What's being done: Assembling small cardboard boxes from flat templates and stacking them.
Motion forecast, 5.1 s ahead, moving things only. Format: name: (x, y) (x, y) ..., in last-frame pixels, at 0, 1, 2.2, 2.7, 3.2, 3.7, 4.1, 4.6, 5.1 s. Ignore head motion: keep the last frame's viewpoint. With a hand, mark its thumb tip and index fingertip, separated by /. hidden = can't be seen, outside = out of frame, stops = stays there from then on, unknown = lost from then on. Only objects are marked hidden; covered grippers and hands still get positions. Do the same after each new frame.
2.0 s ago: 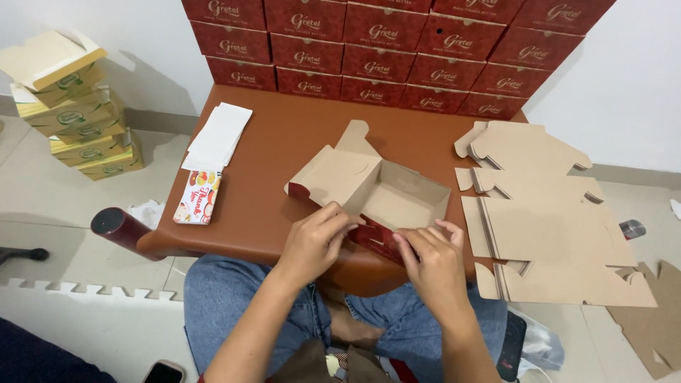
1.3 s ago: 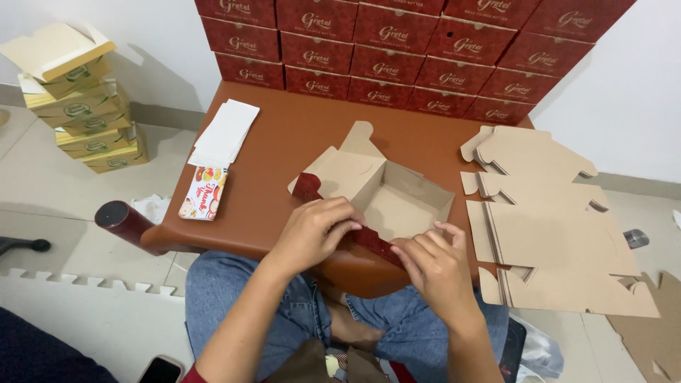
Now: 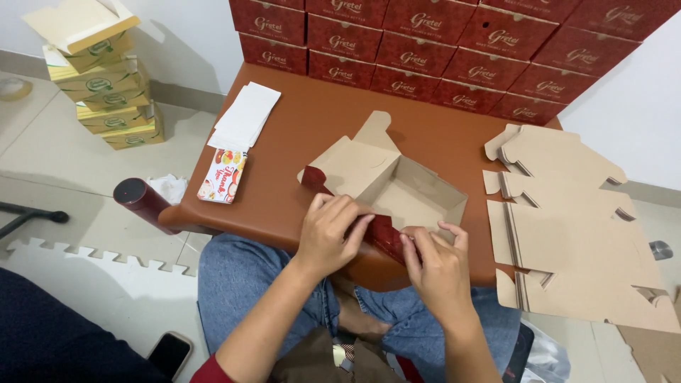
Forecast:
red and brown cardboard box: (392, 196) (393, 195) (392, 176) stops
white paper napkin: (246, 116) (246, 116) (232, 113) (236, 113) (222, 115) (356, 165) (397, 178) (392, 183) (391, 181)
left hand: (368, 214)/(367, 215) (401, 262)/(395, 242) (249, 183)/(241, 175) (251, 184)/(244, 176) (254, 184)/(239, 162) (330, 173)/(312, 129) (370, 154)/(390, 143) (383, 144)/(392, 135) (239, 201)/(199, 166)
right hand: (408, 236)/(406, 236) (457, 233)/(453, 219) (235, 140)/(235, 130) (235, 141)/(239, 130) (244, 104)/(249, 106) (406, 171)/(407, 162) (419, 170)/(417, 177) (419, 176)/(415, 180) (279, 189)/(271, 174)

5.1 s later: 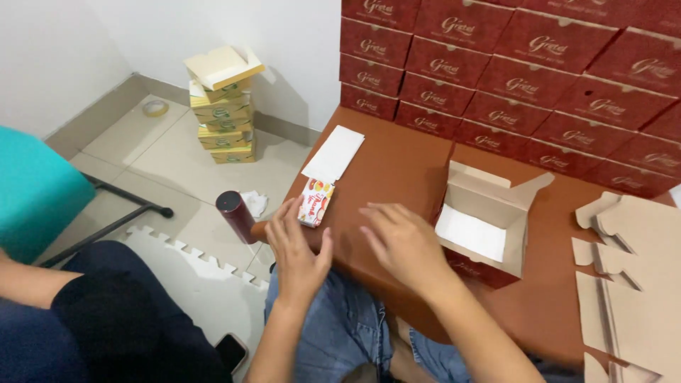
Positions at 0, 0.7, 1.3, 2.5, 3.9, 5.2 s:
red and brown cardboard box: (484, 229) (484, 229) (484, 229) (487, 235) (506, 253) (524, 254)
colourful thank-you card: (315, 201) (306, 203) (392, 240) (485, 266) (485, 266) hidden
left hand: (328, 232)/(303, 197) (314, 232)/(288, 207) (353, 241)/(352, 234) (471, 213)/(474, 207) (439, 231)/(451, 191) (446, 251)/(445, 248)
right hand: (368, 229)/(363, 214) (316, 214)/(317, 214) (429, 257)/(423, 245) (541, 180)/(564, 172) (537, 265)/(552, 231) (530, 283)/(528, 279)

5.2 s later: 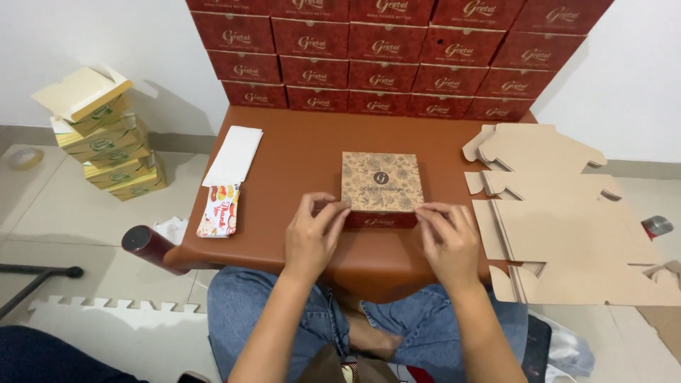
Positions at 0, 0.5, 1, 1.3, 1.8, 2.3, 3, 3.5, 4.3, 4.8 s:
red and brown cardboard box: (381, 189) (477, 121) outside outside outside stops
flat cardboard box template: (562, 216) (562, 216) (562, 216) (562, 216) (562, 216) (562, 216) (562, 216) (566, 214) (567, 207) (515, 201)
left hand: (345, 210)/(345, 208) (429, 153)/(432, 137) outside (548, 18)/outside (515, 78)/(521, 43) (374, 238)/(371, 211) (375, 242)/(371, 212) (491, 287)/(507, 266) (495, 287)/(508, 273) (447, 279)/(442, 227)
right hand: (422, 216)/(417, 212) (512, 165)/(517, 149) (646, 15)/outside (612, 9)/outside (571, 56)/(600, 11) (388, 252)/(385, 224) (389, 260)/(389, 231) (533, 280)/(528, 266) (553, 288)/(566, 263) (497, 270)/(490, 242)

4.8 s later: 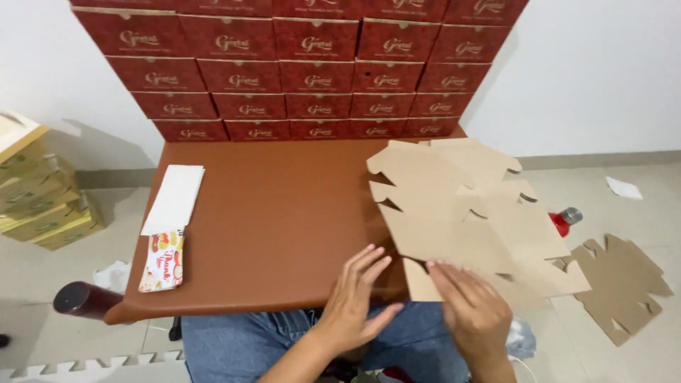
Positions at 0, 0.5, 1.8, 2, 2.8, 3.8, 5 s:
flat cardboard box template: (452, 221) (304, 219) (306, 220) (308, 221) (302, 237) (299, 228) (309, 261)
left hand: (398, 305)/(387, 257) (265, 288)/(267, 286) (244, 256)/(247, 237) (261, 258)/(257, 241) (252, 284)/(241, 255) (268, 263)/(240, 238) (299, 256)/(266, 229)
right hand: (443, 290)/(433, 264) (333, 287)/(330, 264) (252, 297)/(257, 251) (288, 300)/(286, 250) (383, 272)/(395, 238) (292, 264)/(281, 249) (337, 238)/(349, 213)

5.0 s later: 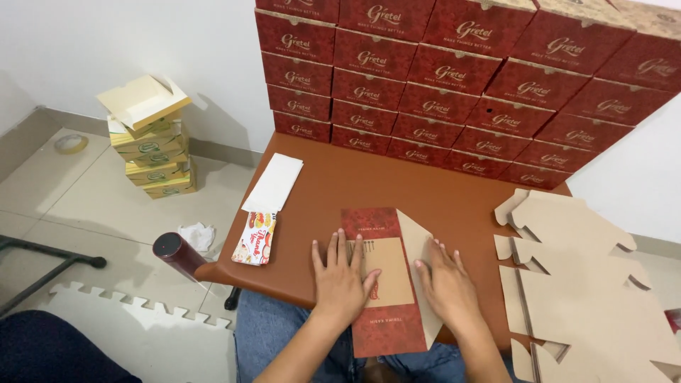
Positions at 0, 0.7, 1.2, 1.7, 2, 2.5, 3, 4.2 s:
flat cardboard box template: (389, 279) (428, 273) (375, 270) (381, 272) (375, 273) (392, 228) (398, 225) (394, 251)
left hand: (379, 271)/(355, 236) (387, 275)/(380, 264) (343, 293)/(340, 260) (342, 287)/(341, 263) (337, 279)/(340, 265) (367, 290)/(377, 259) (354, 263)/(337, 223) (388, 334)/(403, 299)
right hand: (420, 264)/(435, 242) (488, 259)/(494, 255) (387, 308)/(399, 260) (374, 246)/(398, 216) (384, 302)/(389, 256) (440, 223)/(453, 196) (431, 286)/(432, 251) (472, 316)/(476, 324)

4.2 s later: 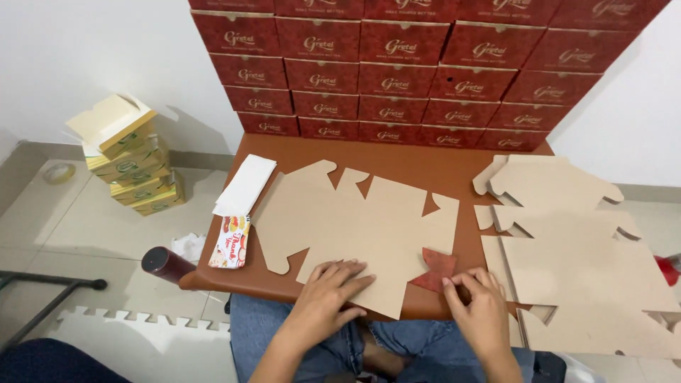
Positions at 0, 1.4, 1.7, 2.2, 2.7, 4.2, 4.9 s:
flat cardboard box template: (362, 232) (346, 223) (347, 223) (350, 224) (348, 225) (360, 234) (354, 231)
left hand: (361, 313)/(372, 277) (305, 271)/(283, 247) (323, 298)/(293, 255) (318, 292)/(299, 254) (325, 301)/(301, 253) (288, 255)/(288, 248) (304, 267)/(292, 249)
right hand: (447, 284)/(452, 290) (347, 264)/(355, 245) (342, 259)/(351, 243) (338, 255)/(353, 246) (317, 296)/(345, 247) (343, 286)/(349, 264) (348, 265)/(344, 239)

